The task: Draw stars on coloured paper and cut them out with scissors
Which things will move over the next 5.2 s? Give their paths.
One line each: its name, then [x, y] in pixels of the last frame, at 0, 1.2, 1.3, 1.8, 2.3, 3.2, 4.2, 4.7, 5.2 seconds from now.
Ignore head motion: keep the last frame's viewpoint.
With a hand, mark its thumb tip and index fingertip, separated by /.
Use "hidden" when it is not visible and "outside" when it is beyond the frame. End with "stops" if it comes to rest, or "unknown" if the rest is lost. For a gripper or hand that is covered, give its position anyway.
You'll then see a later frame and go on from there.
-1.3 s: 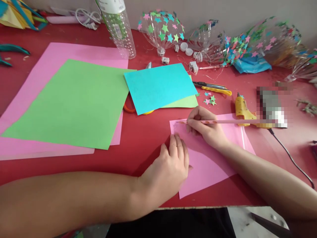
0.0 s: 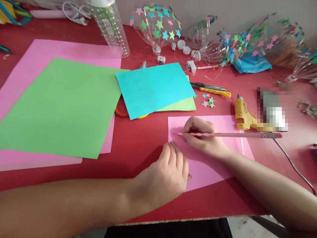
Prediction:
pink pencil: [228, 135] [227, 134] [228, 134] [232, 133] [235, 132] [223, 140] [233, 136] [236, 135] [232, 143]
right hand: [187, 136]/[190, 138] [185, 130]/[192, 133] [185, 130]/[192, 133] [188, 133]/[194, 135] [190, 135]/[195, 136] [181, 135]/[187, 138] [188, 133]/[195, 135] [190, 132]/[195, 134] [186, 137]/[192, 139]

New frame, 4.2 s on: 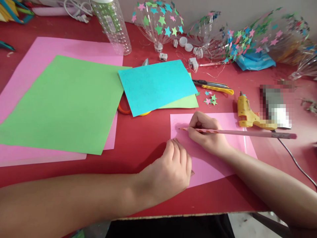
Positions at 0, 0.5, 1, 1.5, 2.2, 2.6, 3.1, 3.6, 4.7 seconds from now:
pink pencil: [237, 132] [240, 132] [235, 139] [232, 142] [236, 143] [237, 133] [231, 134] [234, 135] [240, 131]
left hand: [193, 167]/[182, 147] [193, 167]/[182, 148] [192, 167]/[182, 147] [193, 166]/[183, 146] [183, 160]/[180, 141] [182, 168]/[186, 161] [182, 167]/[184, 162] stops
right hand: [191, 130]/[197, 132] [192, 129]/[198, 131] [189, 134]/[195, 135] [185, 137]/[191, 138] [192, 130]/[191, 128] [191, 134]/[193, 136] [188, 137]/[191, 141] [188, 132]/[193, 135] [192, 136]/[198, 138]

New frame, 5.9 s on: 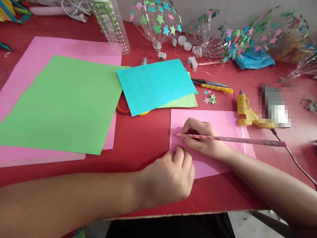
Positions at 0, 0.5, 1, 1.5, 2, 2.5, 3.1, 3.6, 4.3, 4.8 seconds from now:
pink pencil: [229, 139] [235, 139] [241, 137] [240, 141] [235, 145] [238, 118] [225, 123] [223, 122] [226, 125] [227, 125]
small pink paper sheet: [209, 144] [209, 144] [209, 144] [209, 144] [209, 144] [209, 144] [208, 154] [207, 154] [205, 155] [205, 155]
left hand: [182, 165]/[182, 164] [182, 165]/[183, 163] [182, 166]/[183, 161] [182, 165]/[182, 163] [183, 165]/[182, 163] [180, 162]/[179, 168] [167, 120]/[168, 121] [167, 120]/[171, 122] [169, 120]/[174, 124] [169, 120]/[173, 124]
right hand: [184, 136]/[188, 137] [187, 135]/[193, 137] [190, 133]/[197, 136] [188, 136]/[194, 139] [186, 140]/[191, 143] [198, 109]/[200, 121] [187, 125]/[190, 125] [186, 127]/[190, 126] [187, 127]/[191, 128] [187, 126]/[193, 128]

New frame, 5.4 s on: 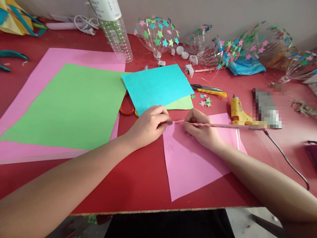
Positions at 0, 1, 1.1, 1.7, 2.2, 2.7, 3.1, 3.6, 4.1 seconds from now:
pink pencil: [220, 125] [225, 123] [224, 124] [218, 129] [221, 129] [226, 129] [227, 129] [224, 134] [222, 134]
right hand: [186, 123]/[189, 125] [188, 127]/[194, 128] [188, 127]/[193, 128] [183, 128]/[188, 129] [184, 127]/[190, 129] [187, 126]/[193, 128] [189, 126]/[194, 127] [186, 130]/[191, 131] [185, 131]/[190, 132]

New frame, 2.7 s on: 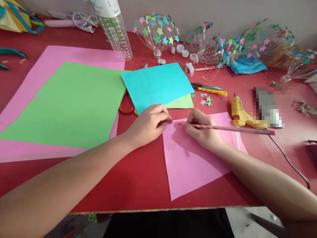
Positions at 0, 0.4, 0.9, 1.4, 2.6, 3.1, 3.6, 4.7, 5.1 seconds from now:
right hand: [187, 126]/[193, 127] [189, 125]/[194, 127] [186, 129]/[191, 130] [184, 130]/[190, 131] [186, 132]/[189, 134] [185, 130]/[190, 132] [184, 127]/[190, 130] [189, 131]/[194, 132] [185, 131]/[190, 133]

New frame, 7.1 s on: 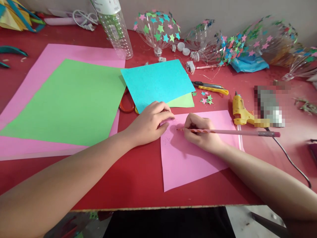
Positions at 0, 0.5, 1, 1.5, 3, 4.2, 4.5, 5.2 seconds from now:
pink pencil: [228, 132] [226, 135] [236, 129] [225, 134] [230, 135] [228, 136] [223, 139] [230, 140]
right hand: [187, 131]/[193, 131] [185, 134]/[189, 134] [189, 127]/[191, 127] [186, 137]/[189, 138] [187, 135]/[191, 135] [186, 137]/[189, 137] [184, 137]/[187, 137] [186, 135]/[191, 136]

